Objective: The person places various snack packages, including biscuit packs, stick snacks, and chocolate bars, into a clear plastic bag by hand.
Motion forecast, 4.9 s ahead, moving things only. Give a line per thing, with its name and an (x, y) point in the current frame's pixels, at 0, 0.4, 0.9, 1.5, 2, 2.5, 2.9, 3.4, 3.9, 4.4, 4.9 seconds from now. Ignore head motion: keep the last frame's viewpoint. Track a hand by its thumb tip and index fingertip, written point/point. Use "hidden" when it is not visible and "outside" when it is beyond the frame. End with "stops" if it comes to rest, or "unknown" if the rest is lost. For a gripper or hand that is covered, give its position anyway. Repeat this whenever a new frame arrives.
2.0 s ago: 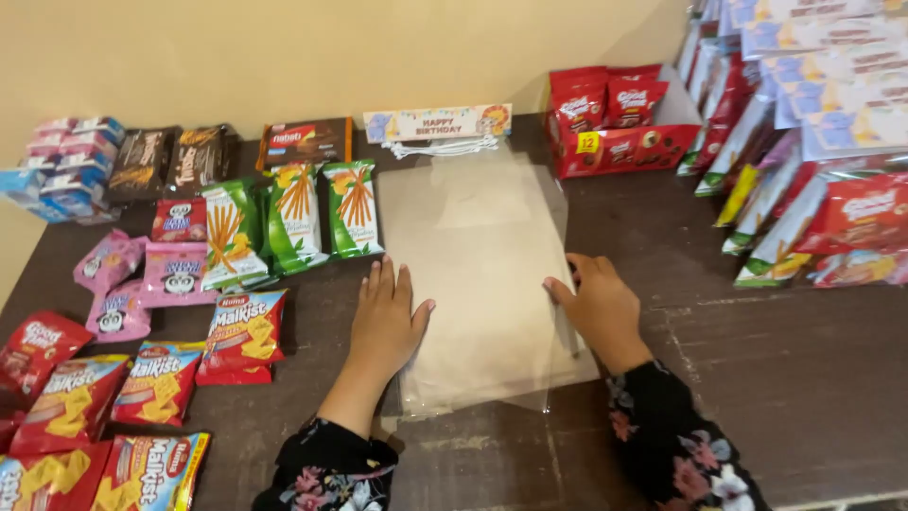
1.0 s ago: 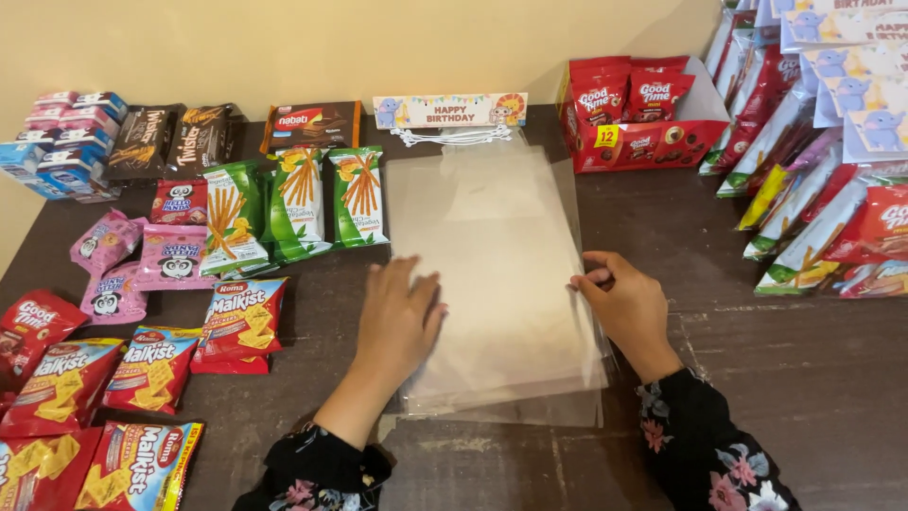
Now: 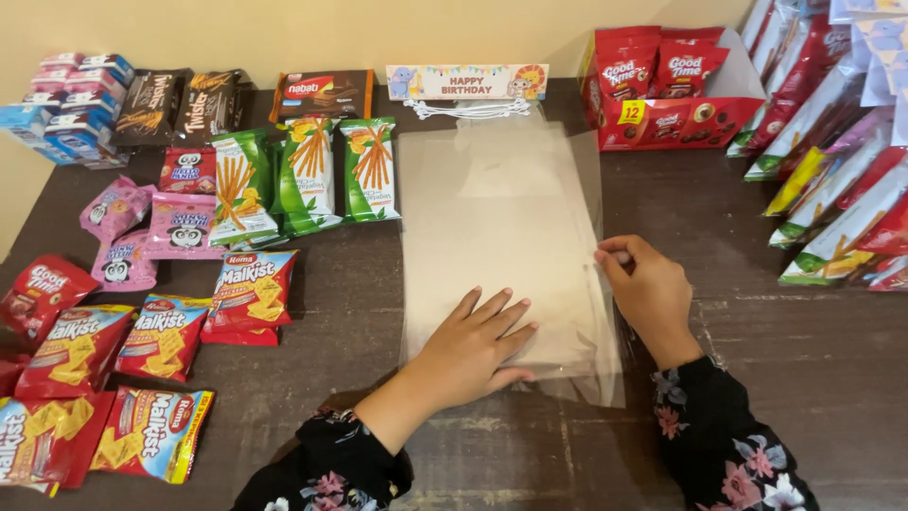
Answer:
green and white stick snack pack: (306, 175) (306, 175) (306, 175) (306, 175) (306, 175) (302, 166) (320, 158) (541, 248) (568, 276) (534, 323) (532, 326)
clear plastic bag: (508, 260) (531, 254) (519, 261) (510, 263) stops
left hand: (531, 381)/(534, 330) (452, 298)/(451, 266) (442, 288)/(438, 257) (437, 283)/(432, 259) (401, 247)/(397, 230) (331, 189)/(270, 164) (335, 190)/(289, 159) (517, 303)/(506, 262) (547, 352)/(534, 285) (512, 282)/(513, 261) (507, 279)/(513, 265)
right hand: (602, 259)/(606, 253) (640, 240)/(642, 232) (612, 254)/(618, 241) (581, 272)/(587, 247) (587, 252)/(604, 222) (594, 245)/(607, 223) (598, 244)/(610, 221) (620, 235)/(606, 221) (622, 238)/(605, 249) (555, 281)/(542, 277) (545, 283)/(544, 291)

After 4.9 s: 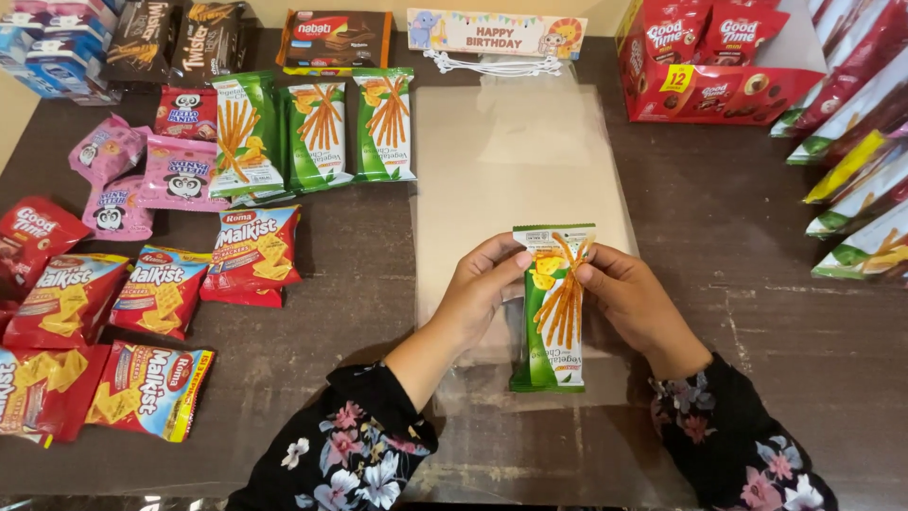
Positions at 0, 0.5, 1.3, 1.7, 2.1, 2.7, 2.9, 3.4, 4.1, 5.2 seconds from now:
green and white stick snack pack: (552, 307) (552, 309) (559, 323) (566, 336) (565, 324) (562, 265) (568, 249) (538, 231) (483, 250) (499, 244)
left hand: (529, 255)/(535, 240) (525, 252)/(535, 243) (531, 267)/(536, 260) (535, 264)/(539, 265) (531, 254)/(534, 260) (507, 234)/(491, 203) (550, 284)/(536, 246) (550, 279)/(531, 234) (495, 230)/(499, 216) (468, 221)/(494, 219)
right hand: (572, 262)/(568, 271) (586, 260)/(577, 249) (587, 265)/(585, 265) (595, 267)/(600, 268) (594, 261)/(594, 261) (580, 270)/(577, 237) (579, 255)/(585, 221) (566, 263)/(561, 236) (542, 296)/(537, 257) (547, 311)/(542, 287)

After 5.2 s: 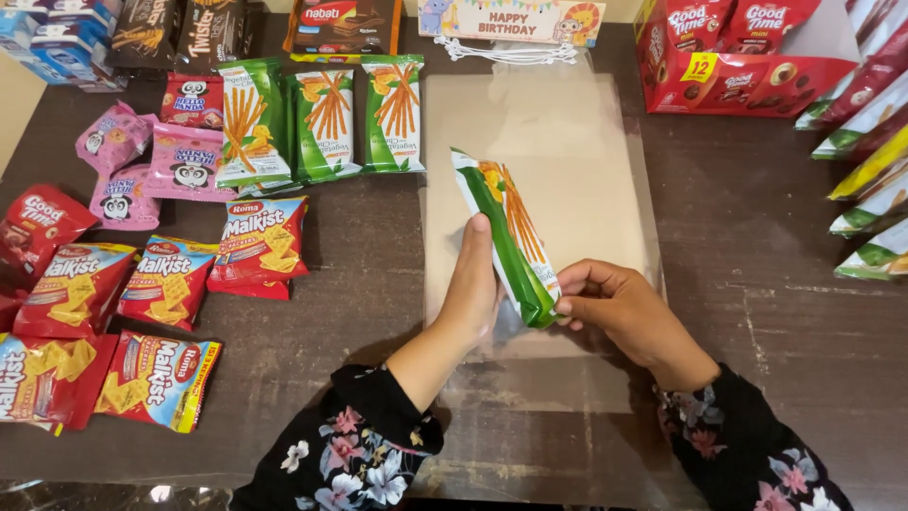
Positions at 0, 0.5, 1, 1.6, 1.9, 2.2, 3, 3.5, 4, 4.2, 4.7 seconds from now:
green and white stick snack pack: (508, 238) (495, 236) (498, 240) (518, 248) (515, 246) (504, 242) (488, 253) (529, 271) (532, 278) (531, 278) (556, 337)
left hand: (476, 215)/(503, 212) (494, 218)/(475, 224) (492, 213)/(483, 223) (512, 225)/(501, 234) (511, 224)/(499, 231) (446, 205)/(523, 202) (428, 202)/(504, 189) (480, 216)/(532, 199) (496, 221)/(503, 197) (513, 234)/(505, 197) (561, 276)/(554, 247)
right hand: (555, 308)/(551, 283) (538, 319)/(555, 298) (539, 318)/(550, 312) (542, 323)/(546, 322) (540, 330)/(546, 326) (591, 290)/(586, 246) (533, 315)/(518, 283) (543, 311)/(525, 281) (545, 303)/(524, 288) (547, 303)/(526, 288) (607, 258)/(599, 215)

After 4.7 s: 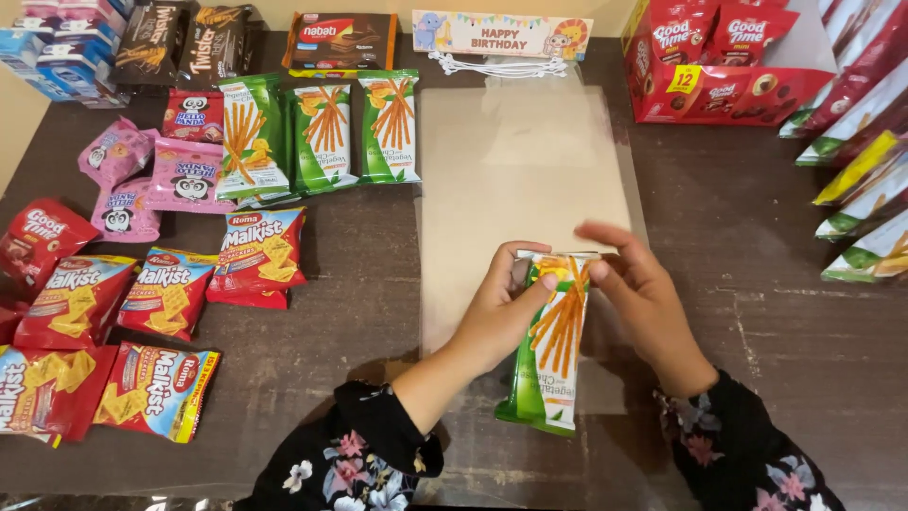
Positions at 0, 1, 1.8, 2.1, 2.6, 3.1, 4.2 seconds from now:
green and white stick snack pack: (549, 341) (680, 203) (749, 181) (748, 181) (750, 181) (741, 184) (631, 340)
clear plastic bag: (532, 243) (538, 244) (543, 221) (545, 221) (544, 220) (545, 213) (551, 215)
left hand: (553, 282)/(546, 254) (541, 340)/(549, 335) (543, 323)/(557, 284) (540, 313)/(556, 285) (537, 329)/(548, 301) (535, 292)/(548, 294) (559, 305)/(569, 290)
right hand: (597, 263)/(589, 221) (683, 225)/(684, 210) (753, 203)/(752, 191) (752, 204)/(752, 189) (751, 205)/(751, 184) (746, 207)/(741, 184) (646, 340)/(612, 311)

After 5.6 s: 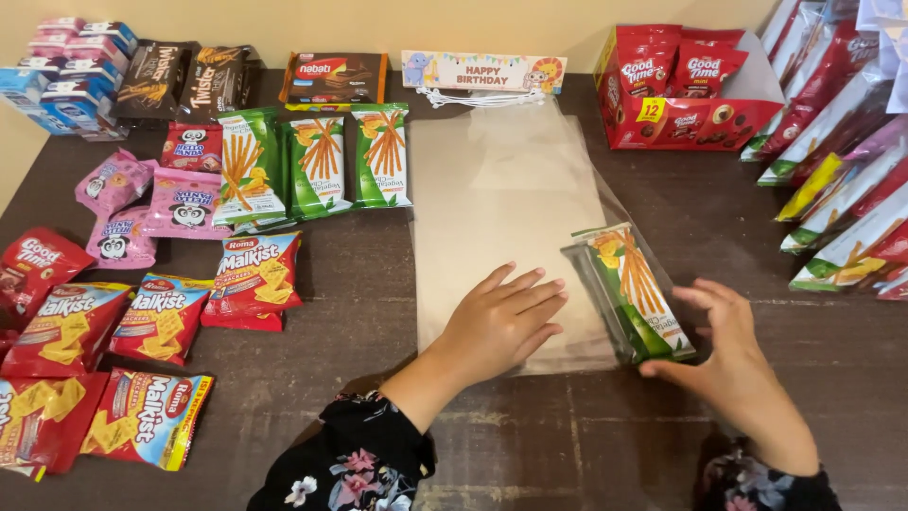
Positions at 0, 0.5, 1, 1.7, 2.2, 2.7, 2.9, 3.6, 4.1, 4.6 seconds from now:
green and white stick snack pack: (634, 295) (636, 297) (635, 294) (633, 294) (635, 301) (623, 275) (621, 272) (610, 259) stops
right hand: (646, 370)/(675, 290) (657, 365)/(659, 284) (649, 369)/(667, 276) (654, 369)/(666, 277) (650, 378)/(655, 285) (647, 345)/(653, 289) (643, 339)/(650, 288) (642, 317)/(646, 289) (636, 339)/(645, 326) (635, 352)/(610, 337)

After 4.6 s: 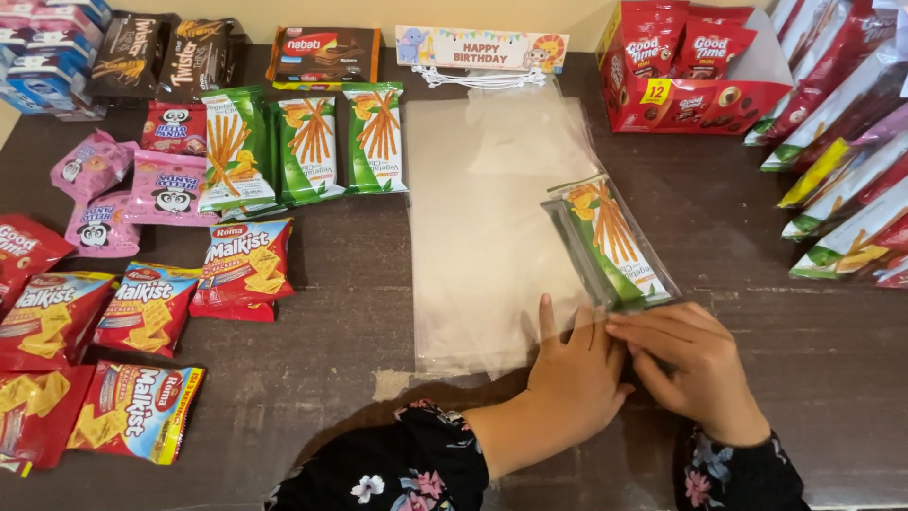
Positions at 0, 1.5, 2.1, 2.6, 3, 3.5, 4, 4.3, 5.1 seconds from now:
green and white stick snack pack: (610, 243) (604, 238) (593, 236) (586, 224) (573, 216) (582, 211) (583, 204) (577, 191) (578, 186)
clear plastic bag: (535, 224) (542, 225) (539, 228) (542, 226) (543, 225) (543, 223) (544, 223) (544, 225) (555, 234)
left hand: (632, 389)/(623, 321) (634, 382)/(635, 326) (636, 408)/(621, 331) (637, 406)/(618, 334) (639, 407)/(618, 337) (638, 403)/(620, 337) (639, 403)/(619, 343) (638, 401)/(619, 340) (628, 397)/(633, 352)
right hand: (634, 342)/(609, 327) (603, 325)/(601, 268) (605, 319)/(590, 267) (590, 293)/(592, 246) (583, 295)/(579, 255) (582, 284)/(584, 240) (585, 283)/(580, 243) (571, 270)/(578, 224) (581, 261)/(576, 226)

